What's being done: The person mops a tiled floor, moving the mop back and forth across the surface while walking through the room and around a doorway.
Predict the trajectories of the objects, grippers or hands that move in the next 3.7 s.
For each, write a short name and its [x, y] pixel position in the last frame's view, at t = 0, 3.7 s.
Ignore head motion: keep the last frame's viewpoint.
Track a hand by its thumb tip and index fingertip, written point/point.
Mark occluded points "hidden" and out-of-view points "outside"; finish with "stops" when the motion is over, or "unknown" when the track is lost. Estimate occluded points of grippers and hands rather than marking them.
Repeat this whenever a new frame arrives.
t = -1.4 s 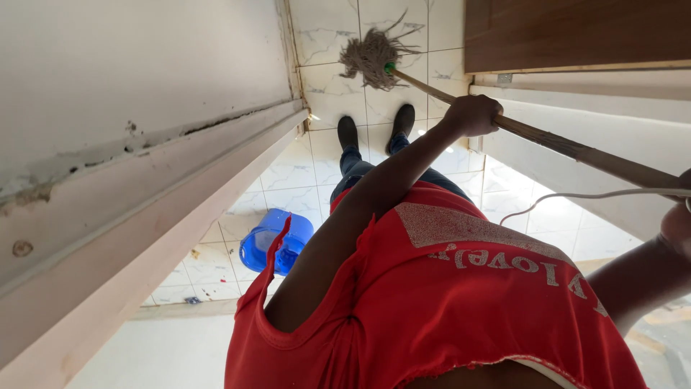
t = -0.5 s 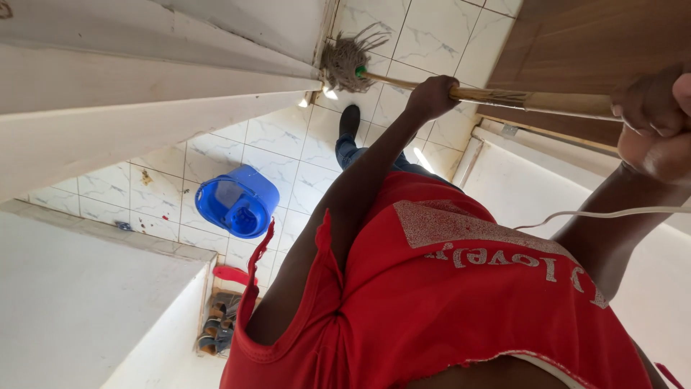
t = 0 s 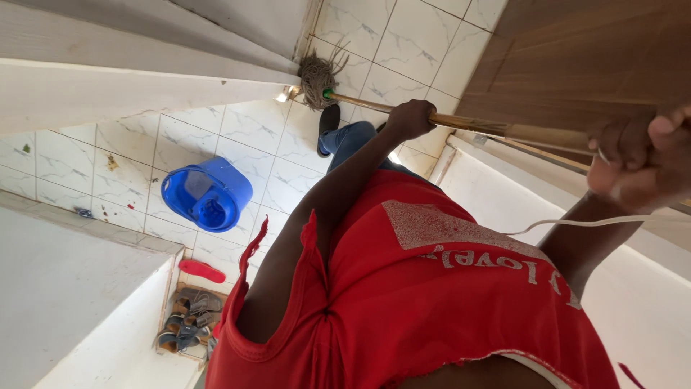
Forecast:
string mop with wooden handle: [441, 119] outside
left hand: [435, 123]/[433, 115] [559, 9]/[567, 2]
right hand: [668, 123]/[643, 144] outside

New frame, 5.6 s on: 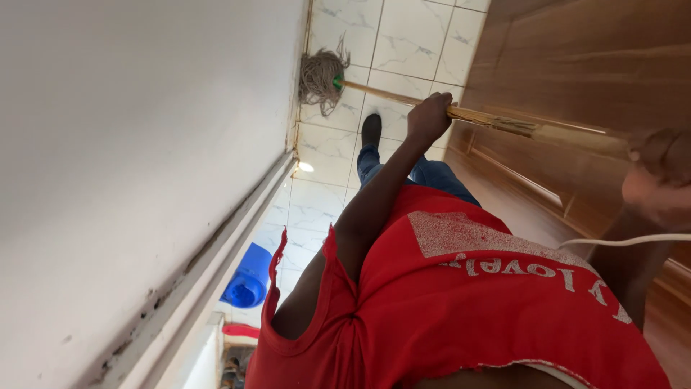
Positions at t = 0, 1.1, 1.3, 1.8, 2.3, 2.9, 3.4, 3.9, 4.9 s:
string mop with wooden handle: [457, 112] [524, 131] [506, 132] [473, 108] [565, 50] outside outside outside [539, 55]
left hand: [454, 106]/[449, 108] [517, 137]/[520, 123] [499, 138]/[501, 123] [463, 116]/[459, 112] [550, 47]/[550, 44] outside outside [498, 6]/outside [537, 55]/[538, 50]

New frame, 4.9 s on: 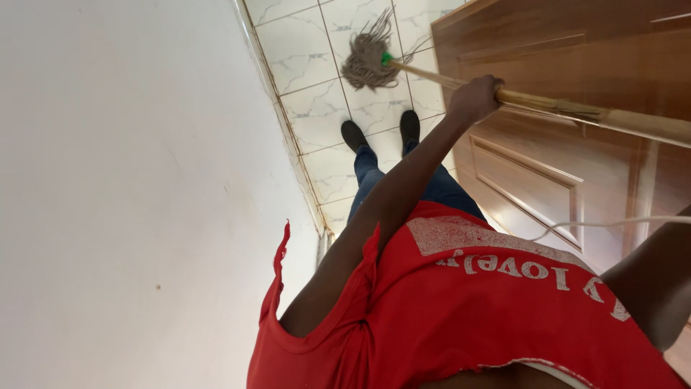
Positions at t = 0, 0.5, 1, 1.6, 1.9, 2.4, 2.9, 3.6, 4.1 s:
string mop with wooden handle: [505, 96] [434, 135] [451, 84] [388, 73] [386, 92] [405, 94] [425, 28] [470, 30] outside
left hand: [503, 98]/[502, 91] [434, 138]/[429, 136] [443, 80]/[444, 71] [385, 63]/[385, 63] [385, 88]/[383, 87] [403, 87]/[400, 89] [430, 20]/[424, 13] [470, 30]/[468, 25] outside

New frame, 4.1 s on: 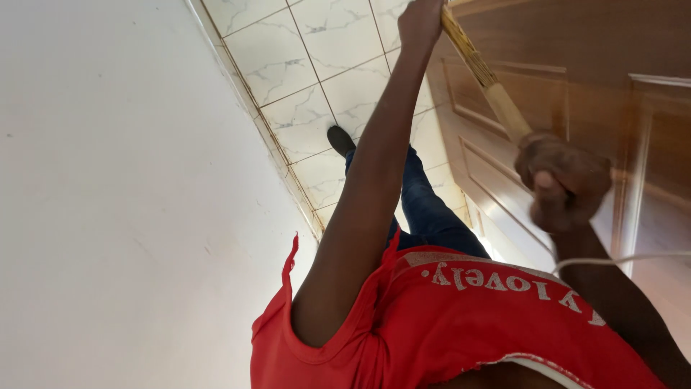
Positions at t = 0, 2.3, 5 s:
string mop with wooden handle: [451, 26] [465, 118] [345, 119]
left hand: [442, 5]/[438, 5] [453, 113]/[458, 103] [347, 130]/[338, 132]

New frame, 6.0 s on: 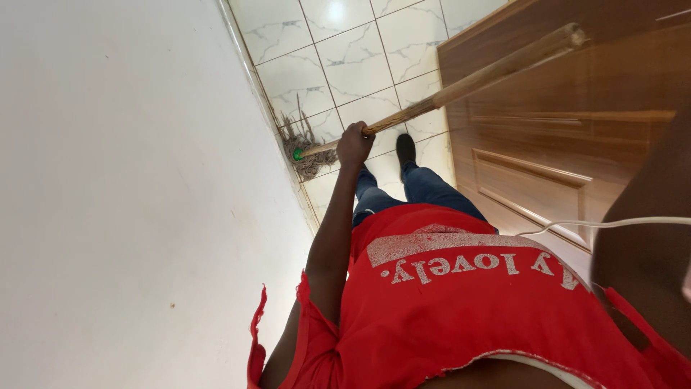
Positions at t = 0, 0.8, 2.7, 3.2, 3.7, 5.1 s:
string mop with wooden handle: [377, 128] [403, 147] [385, 122] [391, 158] [422, 79] outside
left hand: [374, 133]/[366, 131] [404, 140]/[396, 144] [386, 124]/[378, 122] [395, 167]/[389, 165] [411, 71]/[405, 71] outside

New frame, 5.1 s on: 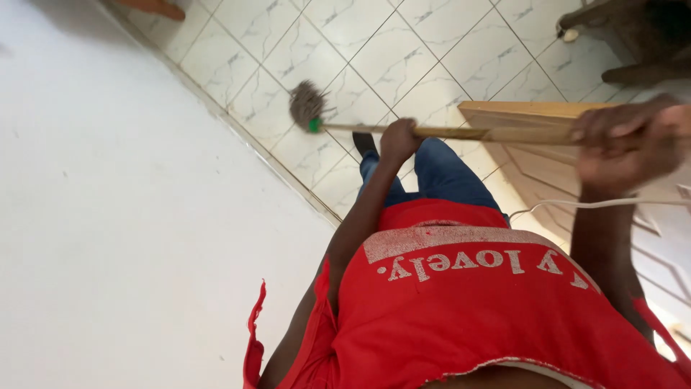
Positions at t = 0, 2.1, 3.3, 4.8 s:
string mop with wooden handle: [425, 132] [564, 79] outside [622, 4]
left hand: [426, 136]/[414, 131] [558, 66]/[564, 60] [556, 4]/[560, 4] [585, 30]/[588, 22]

